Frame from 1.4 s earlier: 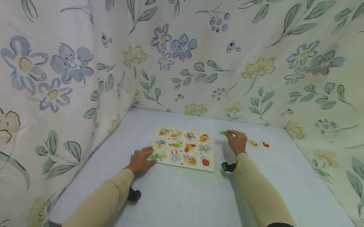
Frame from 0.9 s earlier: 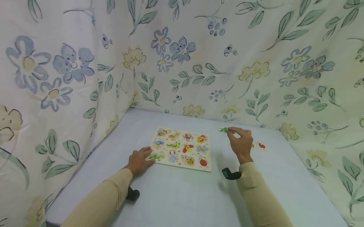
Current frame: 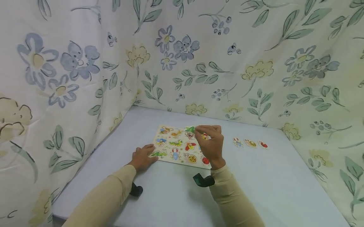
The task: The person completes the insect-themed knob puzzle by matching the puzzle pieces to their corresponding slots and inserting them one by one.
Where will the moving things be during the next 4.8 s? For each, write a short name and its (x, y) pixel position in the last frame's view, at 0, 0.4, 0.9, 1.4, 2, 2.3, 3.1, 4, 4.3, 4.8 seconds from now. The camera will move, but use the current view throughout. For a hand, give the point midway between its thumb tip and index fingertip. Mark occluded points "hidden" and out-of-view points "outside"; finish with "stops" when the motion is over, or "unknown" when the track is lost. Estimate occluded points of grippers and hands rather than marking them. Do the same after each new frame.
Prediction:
green grasshopper puzzle piece: (191, 130) (168, 135) (158, 147) (155, 154) (154, 153) (160, 154) stops
right hand: (196, 130) (172, 134) (160, 146) (158, 152) (157, 152) (168, 135) (225, 107) (244, 128) (242, 133) (240, 141)

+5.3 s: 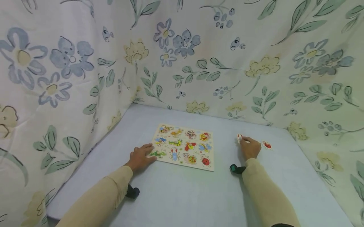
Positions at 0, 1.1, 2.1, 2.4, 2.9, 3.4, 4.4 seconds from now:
blue stag beetle puzzle piece: (240, 139) (224, 127) (177, 141) (175, 150) (174, 154) stops
right hand: (244, 139) (228, 129) (177, 141) (174, 148) (174, 153) (175, 150) (238, 114)

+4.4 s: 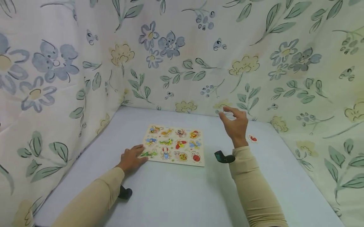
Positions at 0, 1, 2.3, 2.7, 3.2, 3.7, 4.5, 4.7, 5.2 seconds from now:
yellow snail puzzle piece: (240, 139) (240, 139) (238, 138) (243, 132) (245, 125) (236, 126) (193, 134) (184, 139) (178, 152)
right hand: (223, 110) (249, 127) (243, 139) (248, 132) (251, 125) (243, 126) (197, 135) (187, 140) (180, 151)

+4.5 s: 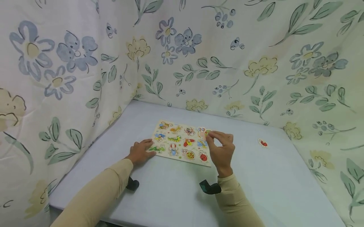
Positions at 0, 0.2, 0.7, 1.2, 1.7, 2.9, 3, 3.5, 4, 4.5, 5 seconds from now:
yellow snail puzzle piece: (204, 133) (194, 138) (186, 150) (187, 154) stops
red ladybug puzzle piece: (263, 143) (263, 143) (263, 143) (263, 143) (263, 143) (263, 143) (263, 143) (263, 143) (262, 141) (266, 136) (264, 126)
right hand: (209, 135) (198, 139) (189, 149) (188, 154) (197, 146) (274, 121) (273, 125) (269, 138) (265, 140) (268, 135) (268, 125)

